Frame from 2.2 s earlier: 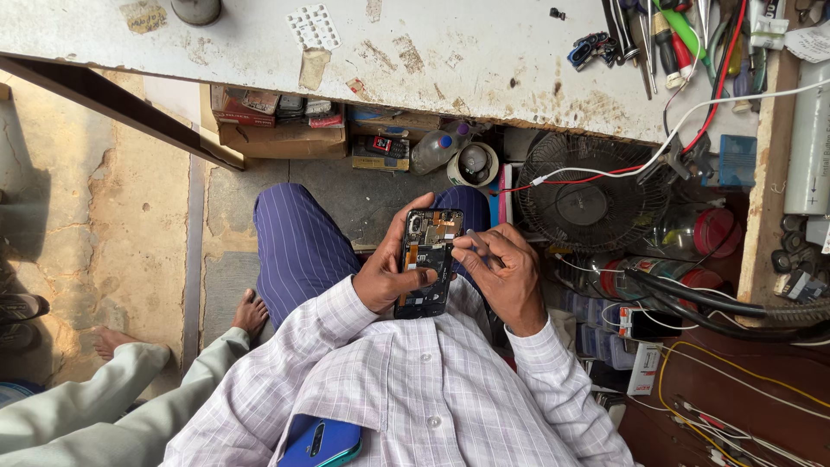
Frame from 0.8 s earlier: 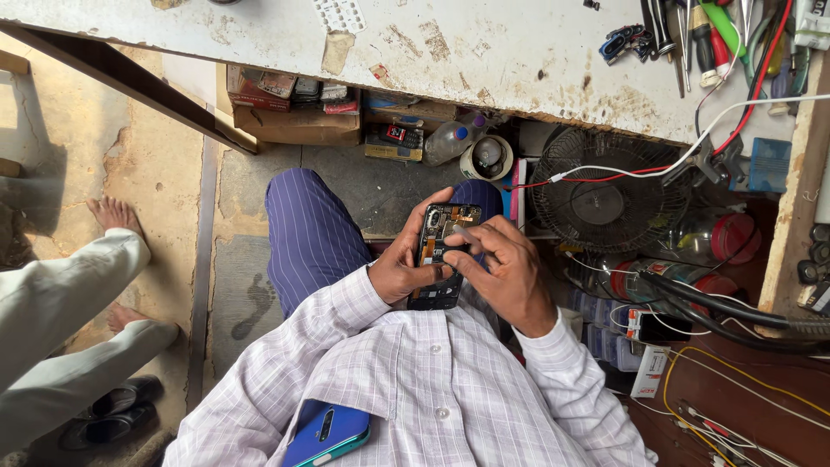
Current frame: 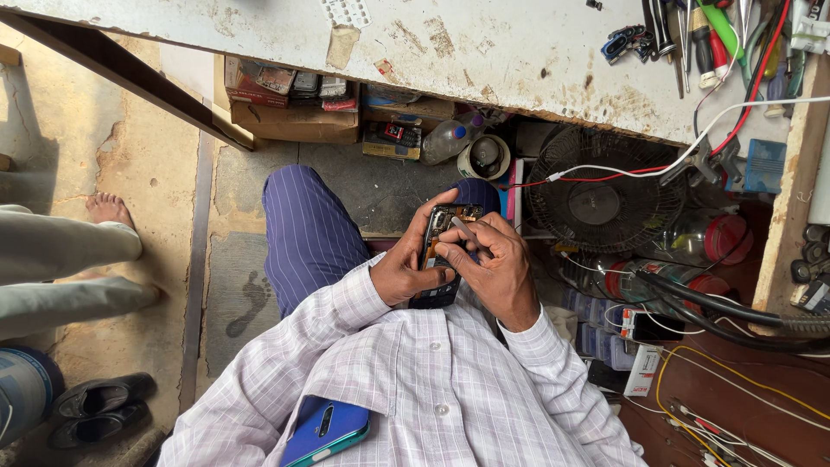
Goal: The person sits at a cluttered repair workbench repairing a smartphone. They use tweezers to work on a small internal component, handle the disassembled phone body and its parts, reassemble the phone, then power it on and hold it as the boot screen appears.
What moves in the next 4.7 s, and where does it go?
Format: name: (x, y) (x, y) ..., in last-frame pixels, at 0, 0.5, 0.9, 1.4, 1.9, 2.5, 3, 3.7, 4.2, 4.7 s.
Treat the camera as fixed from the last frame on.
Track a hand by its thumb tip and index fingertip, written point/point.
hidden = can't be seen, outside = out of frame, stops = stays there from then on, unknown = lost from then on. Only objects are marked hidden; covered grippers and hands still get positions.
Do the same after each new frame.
opened black smartphone body: (441, 257) (441, 258) (439, 251) (439, 248) (439, 245) (447, 253) (450, 255) (453, 244) stops
metal tweezers: (467, 233) (465, 226) (546, 204) (539, 255) (511, 260) (507, 279) (522, 284) (483, 258) (476, 268) (480, 272)
phone motherboard: (451, 218) (447, 219) (448, 215) (447, 208) (447, 204) (457, 206) stops
left hand: (446, 278)/(452, 190) (448, 280)/(452, 191) (451, 262)/(438, 177) (443, 254)/(429, 173) (448, 247)/(427, 169) (450, 246)/(439, 169) (454, 253)/(441, 171) (456, 257)/(437, 166) (462, 256)/(441, 168) (461, 257)/(444, 171)
right hand: (441, 249)/(445, 236) (439, 248)/(448, 242) (520, 218)/(522, 200) (504, 249)/(521, 240) (480, 246)/(497, 244) (482, 265)/(498, 272) (492, 262)/(514, 270) (452, 248)/(469, 242) (448, 257)/(458, 249) (451, 262)/(459, 254)

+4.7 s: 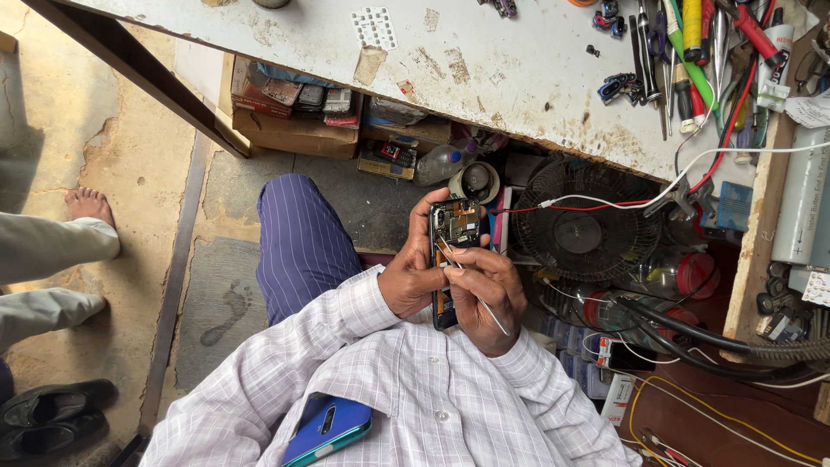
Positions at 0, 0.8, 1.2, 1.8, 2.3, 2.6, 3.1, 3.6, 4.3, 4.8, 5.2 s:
opened black smartphone body: (450, 261) (449, 263) (449, 261) (448, 259) (448, 272) (451, 273) (452, 275) (463, 221) (450, 157) (417, 85) (417, 50)
metal tweezers: (475, 288) (478, 290) (462, 300) (453, 311) (529, 283) (525, 286) (521, 288) (544, 216) (561, 142) (614, 146) (604, 171)
phone motherboard: (456, 219) (455, 221) (453, 220) (450, 223) (452, 230) (454, 231) (458, 228) (471, 166) (467, 98) (558, 73) (559, 97)
left hand: (454, 274)/(442, 191) (458, 274)/(444, 193) (461, 273)/(440, 193) (438, 258)/(434, 195) (446, 267)/(440, 196) (452, 272)/(443, 199) (452, 267)/(449, 189) (467, 198)/(465, 123) (452, 145)/(459, 74) (423, 87)/(439, 24) (425, 55)/(486, 14)
right hand: (446, 277)/(456, 269) (449, 279)/(461, 270) (439, 281)/(443, 283) (434, 290)/(430, 279) (503, 272)/(518, 267) (496, 273)/(511, 267) (497, 277)/(516, 280) (517, 203)/(537, 205) (537, 133)/(553, 128) (597, 129)/(620, 135) (589, 151)/(606, 156)

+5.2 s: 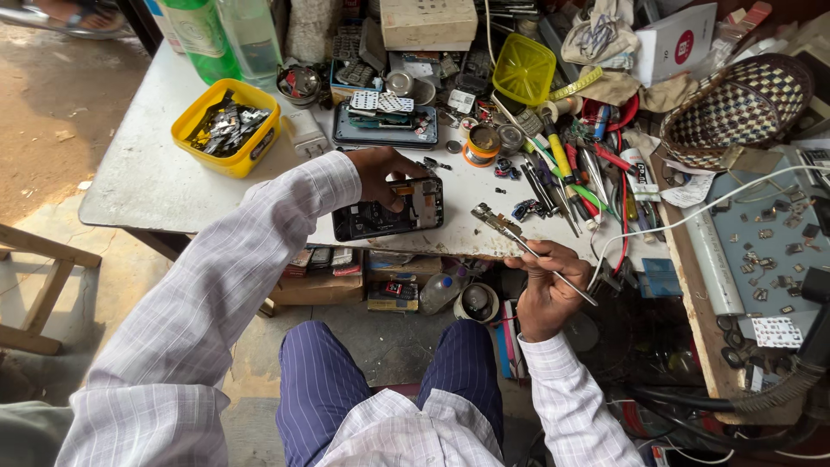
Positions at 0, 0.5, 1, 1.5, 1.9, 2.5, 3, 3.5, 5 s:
opened black smartphone body: (388, 210) (406, 217) (398, 212) stops
metal tweezers: (550, 269) (521, 291) (499, 335) (525, 326) (495, 328) (494, 329) (493, 324) (505, 318) (507, 163)
phone motherboard: (497, 222) (480, 235) (457, 264) (433, 315) (434, 332) (436, 334) (436, 337) (434, 334) (390, 325)
left hand: (397, 212)/(435, 178) (403, 216)/(424, 186) (433, 260)/(436, 233) (437, 325)/(427, 285) (432, 346)/(418, 288) (438, 351)/(424, 294) (435, 353)/(422, 295) (430, 348)/(416, 296) (392, 335)/(379, 305)
right hand: (533, 256)/(547, 257) (504, 277)/(516, 278) (474, 316)/(486, 323) (503, 328)/(517, 314) (476, 334)/(485, 322) (474, 336)/(484, 321) (474, 330)/(482, 319) (490, 322)/(491, 313) (496, 181)/(497, 172)

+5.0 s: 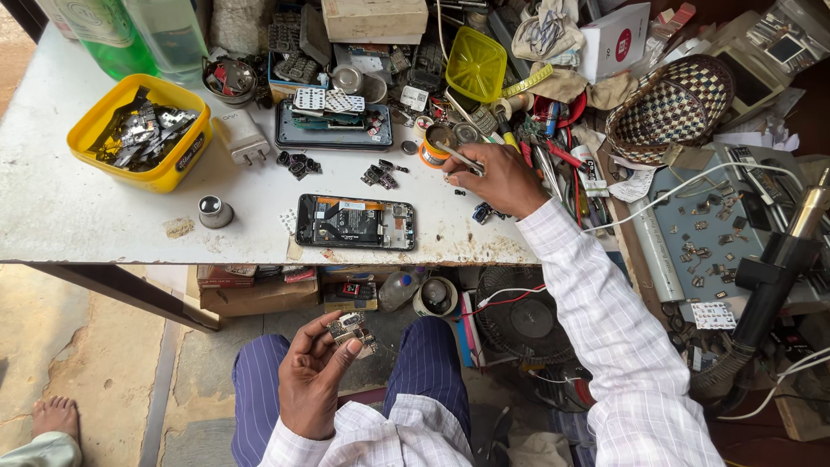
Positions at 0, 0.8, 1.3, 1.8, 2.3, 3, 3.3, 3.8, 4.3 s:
metal tweezers: (462, 160) (429, 161) (442, 175) (449, 329) (439, 339) (436, 338) (434, 337) stops
phone motherboard: (351, 335) (360, 334) (361, 338) (390, 336) stops
left hand: (353, 346)/(338, 314) (364, 344)/(348, 313) (363, 345)/(348, 316) (390, 351)/(369, 303) (398, 358)/(400, 344) (396, 355)/(396, 344) stops
right hand: (452, 178)/(452, 169) (423, 176)/(423, 163) (430, 184)/(434, 177) (421, 349)/(417, 334) (415, 356)/(412, 342) (411, 354)/(409, 341) stops

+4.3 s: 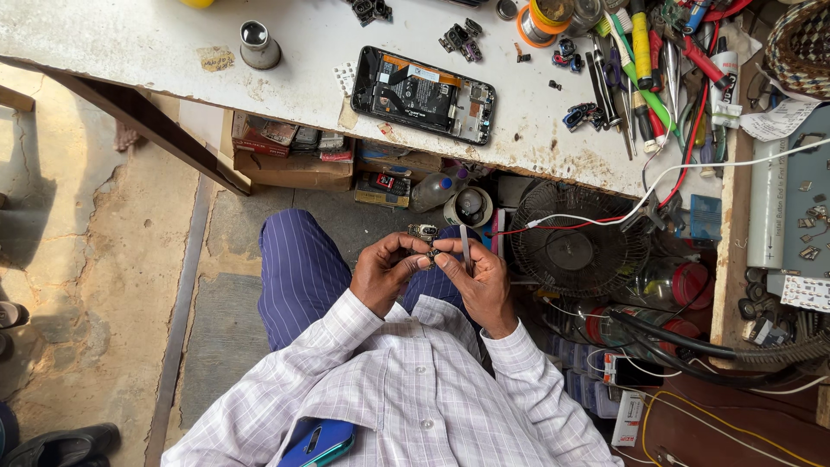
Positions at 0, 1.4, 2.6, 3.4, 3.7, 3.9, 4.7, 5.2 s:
metal tweezers: (466, 248) (486, 230) (569, 93) (497, 221) (473, 264) (485, 248) (466, 237) (463, 242)
tiny camera module with flex connector: (521, 53) (446, 230) (532, 96) (512, 43) stops
left hand: (426, 261)/(426, 251) (419, 252)/(422, 241) (424, 252)/(426, 242) (426, 255)/(431, 246) (428, 258)/(432, 247) (422, 253)/(408, 206) (424, 256)/(403, 205) (420, 257)/(396, 205)
right hand: (440, 258)/(439, 247) (455, 239)/(456, 226) (543, 111)/(548, 99) (443, 262)/(448, 241) (441, 262)/(445, 251) (453, 249)/(454, 240) (438, 250)/(436, 245) (432, 258)/(432, 250)

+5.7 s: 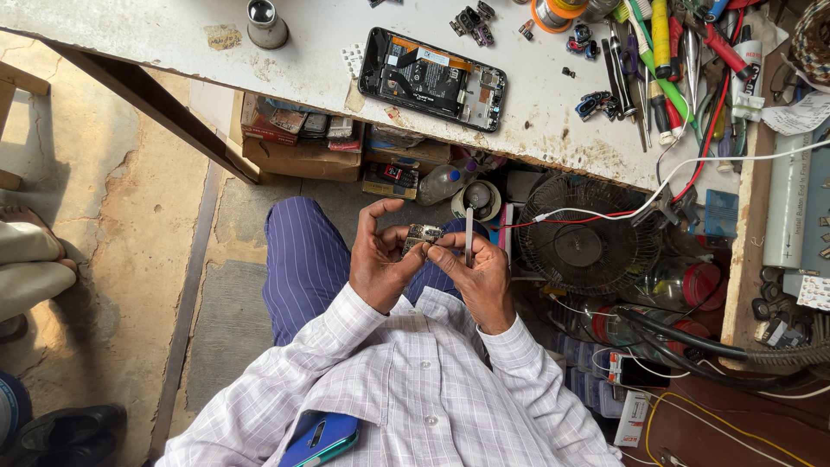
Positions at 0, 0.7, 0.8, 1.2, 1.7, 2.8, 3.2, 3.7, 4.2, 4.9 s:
metal tweezers: (468, 236) (474, 232) (474, 231) (471, 230) (465, 241) (512, 232) (508, 235) (469, 246) (470, 245) (461, 240)
left hand: (424, 247)/(401, 205) (422, 242)/(398, 197) (422, 242)/(397, 197) (421, 244)/(396, 200) (414, 246)/(389, 209) (421, 240)/(425, 222) (416, 236)/(416, 218) (427, 246)/(428, 222) stops
right hand: (435, 252)/(439, 246) (443, 247)/(449, 230) (445, 244)/(448, 232) (447, 240)/(447, 232) (436, 256)/(444, 235) (490, 252)/(492, 218) (483, 247)/(473, 235) (441, 253)/(448, 243) stops

